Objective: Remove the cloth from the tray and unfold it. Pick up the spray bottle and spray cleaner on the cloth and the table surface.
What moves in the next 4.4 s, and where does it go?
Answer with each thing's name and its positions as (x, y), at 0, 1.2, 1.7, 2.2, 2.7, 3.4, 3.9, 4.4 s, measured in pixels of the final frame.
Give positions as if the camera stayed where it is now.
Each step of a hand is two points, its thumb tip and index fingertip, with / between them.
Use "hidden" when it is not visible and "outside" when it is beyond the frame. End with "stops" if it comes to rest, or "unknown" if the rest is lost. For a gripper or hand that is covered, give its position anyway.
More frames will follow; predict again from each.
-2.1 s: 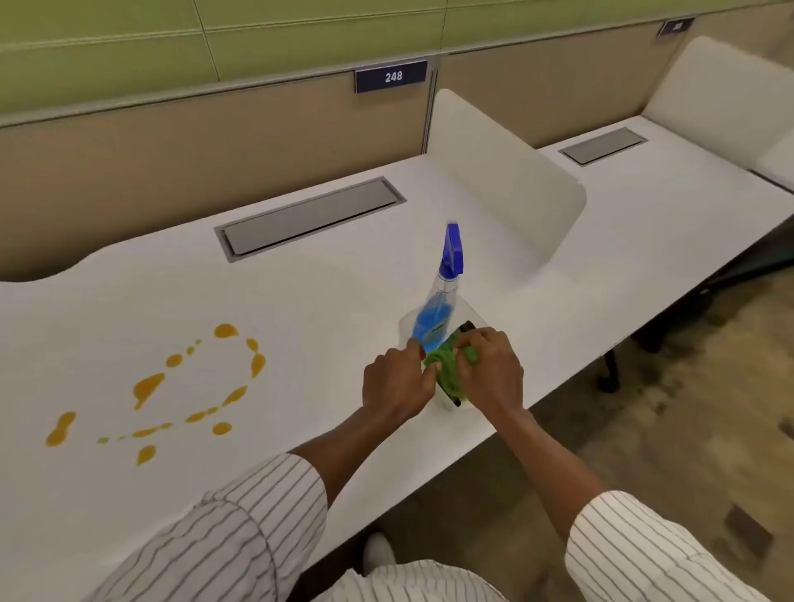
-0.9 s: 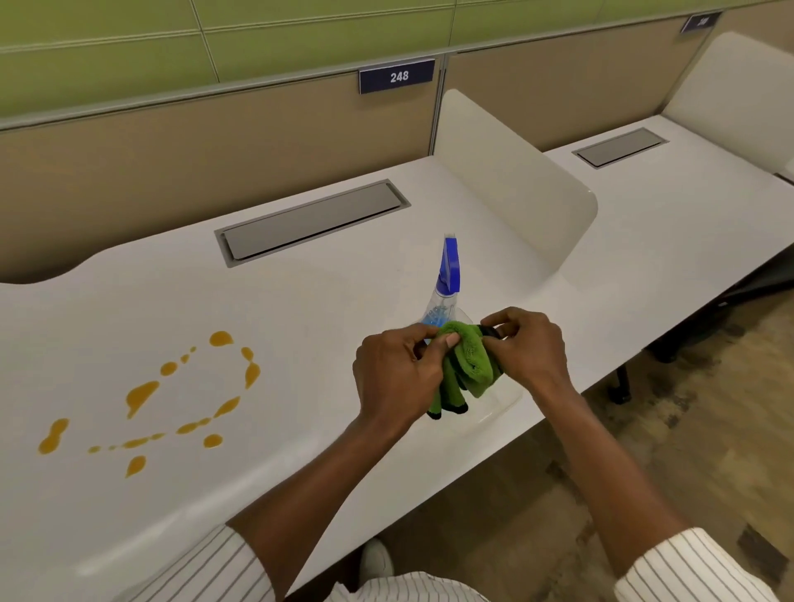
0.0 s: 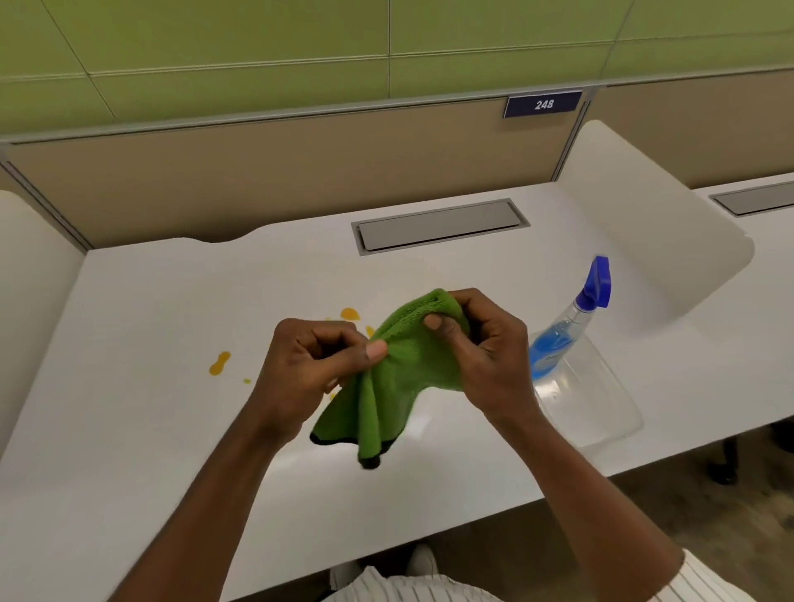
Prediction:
green cloth with black trim: (395, 370) (364, 397) (398, 390) (427, 384) (402, 375) (364, 383) (374, 381) (382, 402)
spray bottle of blue cleaner: (568, 325) (568, 325) (568, 325) (567, 324) (581, 318) (517, 385) (508, 407) (489, 335)
right hand: (426, 317)/(427, 312) (445, 342)/(444, 333) (556, 318)/(599, 295) (556, 290)/(569, 274) (558, 294)/(553, 274) (461, 360)/(460, 359) (456, 407)/(448, 392) (477, 315)/(464, 299)

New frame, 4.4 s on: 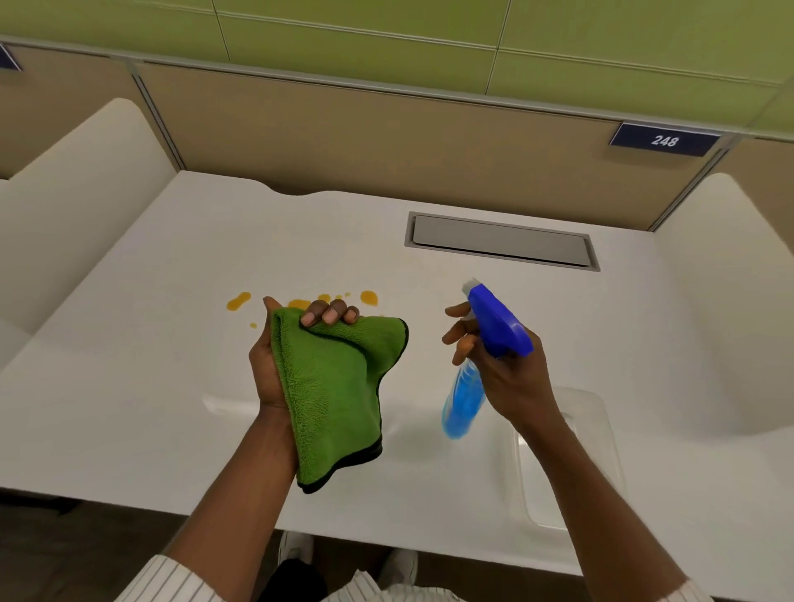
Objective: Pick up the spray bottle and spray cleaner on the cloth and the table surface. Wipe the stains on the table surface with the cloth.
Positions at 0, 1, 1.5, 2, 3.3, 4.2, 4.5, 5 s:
green cloth with black trim: (333, 389) (352, 414) (350, 416) (295, 425) (285, 358) (329, 347) (329, 397) (344, 359)
spray bottle of blue cleaner: (478, 366) (496, 328) stops
left hand: (284, 293)/(321, 324) (304, 321)/(342, 352) (302, 325)/(339, 354) (277, 319)/(295, 344) (220, 406)/(198, 364) stops
right hand: (466, 339)/(458, 317) (487, 296)/(498, 291) (412, 388)/(428, 367) (318, 394)/(314, 388) (271, 395)/(259, 355) (307, 382)/(304, 341) (326, 449)/(304, 390) (327, 400)/(319, 354)

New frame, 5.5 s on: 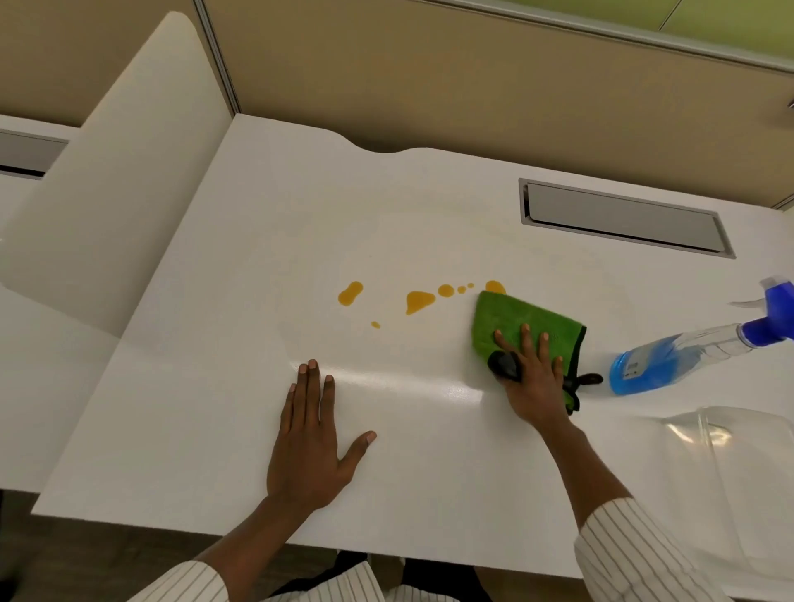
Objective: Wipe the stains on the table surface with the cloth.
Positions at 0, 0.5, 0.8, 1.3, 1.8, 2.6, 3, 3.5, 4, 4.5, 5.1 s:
green cloth with black trim: (528, 344) (507, 374) (523, 303) (492, 339) (464, 297) (422, 322) (409, 322) (375, 316) (367, 315) (462, 296) (497, 362)
right hand: (500, 371)/(500, 330) (514, 424)/(485, 372) (498, 326)/(506, 292) (489, 380)/(468, 336) (441, 330)/(439, 293) (410, 364)/(395, 321) (399, 359)/(380, 319) (381, 357)/(348, 321) (372, 355)/(335, 318) (448, 328)/(434, 291) (493, 412)/(471, 357)

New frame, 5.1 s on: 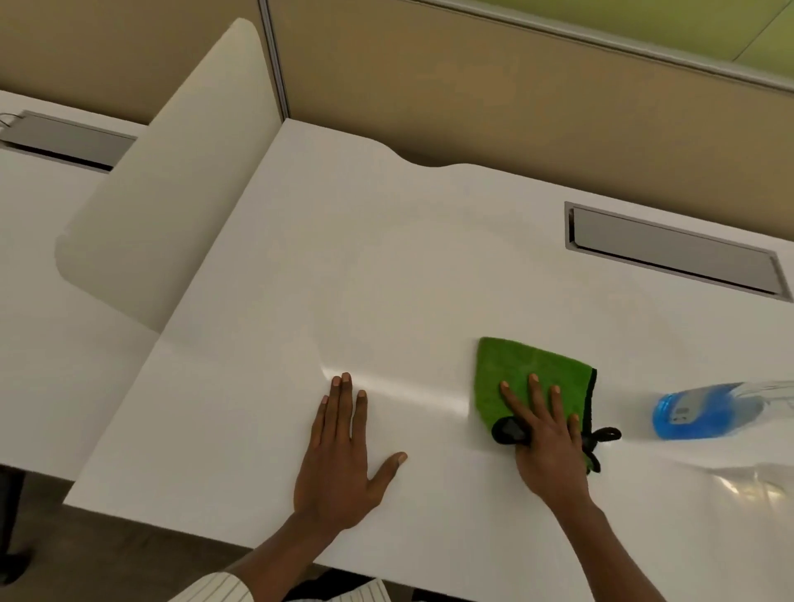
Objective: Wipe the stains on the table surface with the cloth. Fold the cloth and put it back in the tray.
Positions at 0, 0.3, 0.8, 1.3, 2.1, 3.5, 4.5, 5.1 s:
green cloth with black trim: (536, 392) (520, 357) (553, 419) (490, 399) (490, 386) (574, 351) (467, 490) (467, 498)
left hand: (399, 448)/(357, 391) (400, 451)/(357, 390) (400, 451)/(358, 388) (400, 451)/(359, 389) (399, 449)/(358, 389) (400, 453)/(359, 390) (407, 485)/(430, 424) (431, 465)/(437, 439)
right hand: (528, 445)/(509, 384) (488, 386)/(487, 342) (536, 473)/(525, 408) (480, 449)/(462, 394) (463, 434)/(458, 374) (528, 373)/(541, 334) (520, 465)/(488, 441) (541, 527)/(553, 484)

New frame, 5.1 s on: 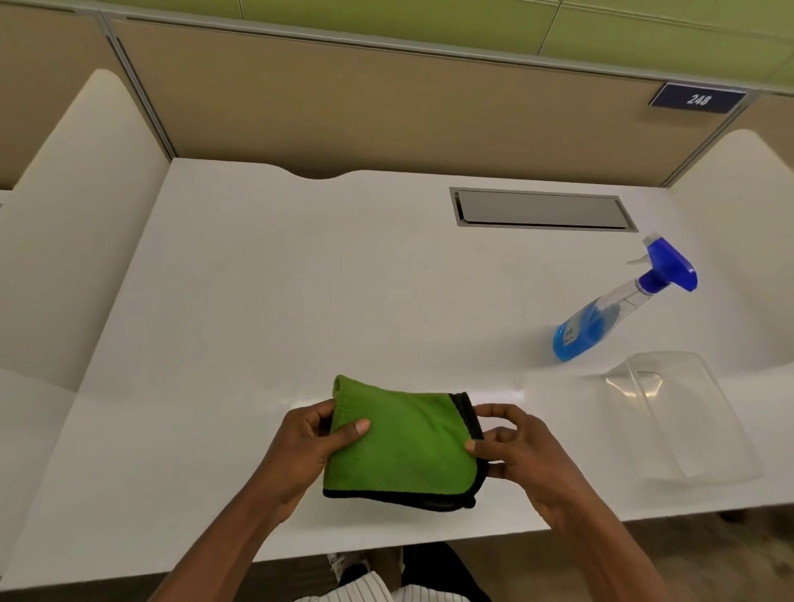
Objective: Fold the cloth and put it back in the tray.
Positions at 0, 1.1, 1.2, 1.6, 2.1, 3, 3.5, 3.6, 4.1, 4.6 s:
green cloth with black trim: (403, 444) (523, 410) (552, 411) (689, 418) (744, 429) (715, 449) (700, 448) stops
left hand: (365, 425)/(368, 404) (466, 405)/(451, 386) (496, 402)/(482, 385) (634, 424)/(606, 388) (707, 443)/(671, 411) (713, 443)/(675, 419) (696, 442)/(653, 413) (695, 442)/(645, 412) (692, 444)/(650, 443) (692, 446)/(652, 451)
right hand: (466, 447)/(472, 413) (583, 440)/(599, 405) (613, 440)/(629, 406) (758, 416)/(770, 399) (791, 405)/outside (733, 437)/(751, 425) (728, 433)/(730, 421) (720, 409)/(727, 397) (624, 325)/(637, 278) (641, 304)/(652, 279)

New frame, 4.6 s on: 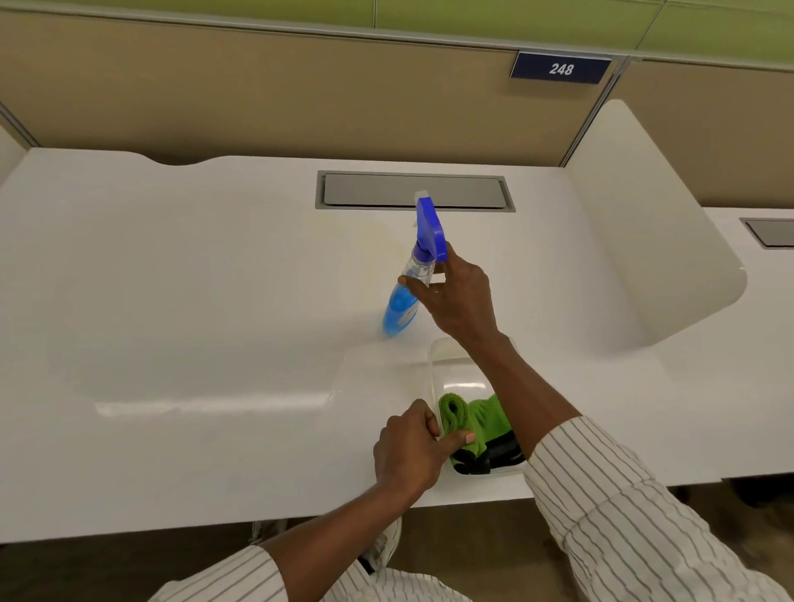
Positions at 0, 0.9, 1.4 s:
spray bottle of blue cleaner: (416, 272) (495, 332) (490, 337)
right hand: (404, 274)/(429, 249) (480, 329)/(516, 315) (474, 333)/(515, 320)

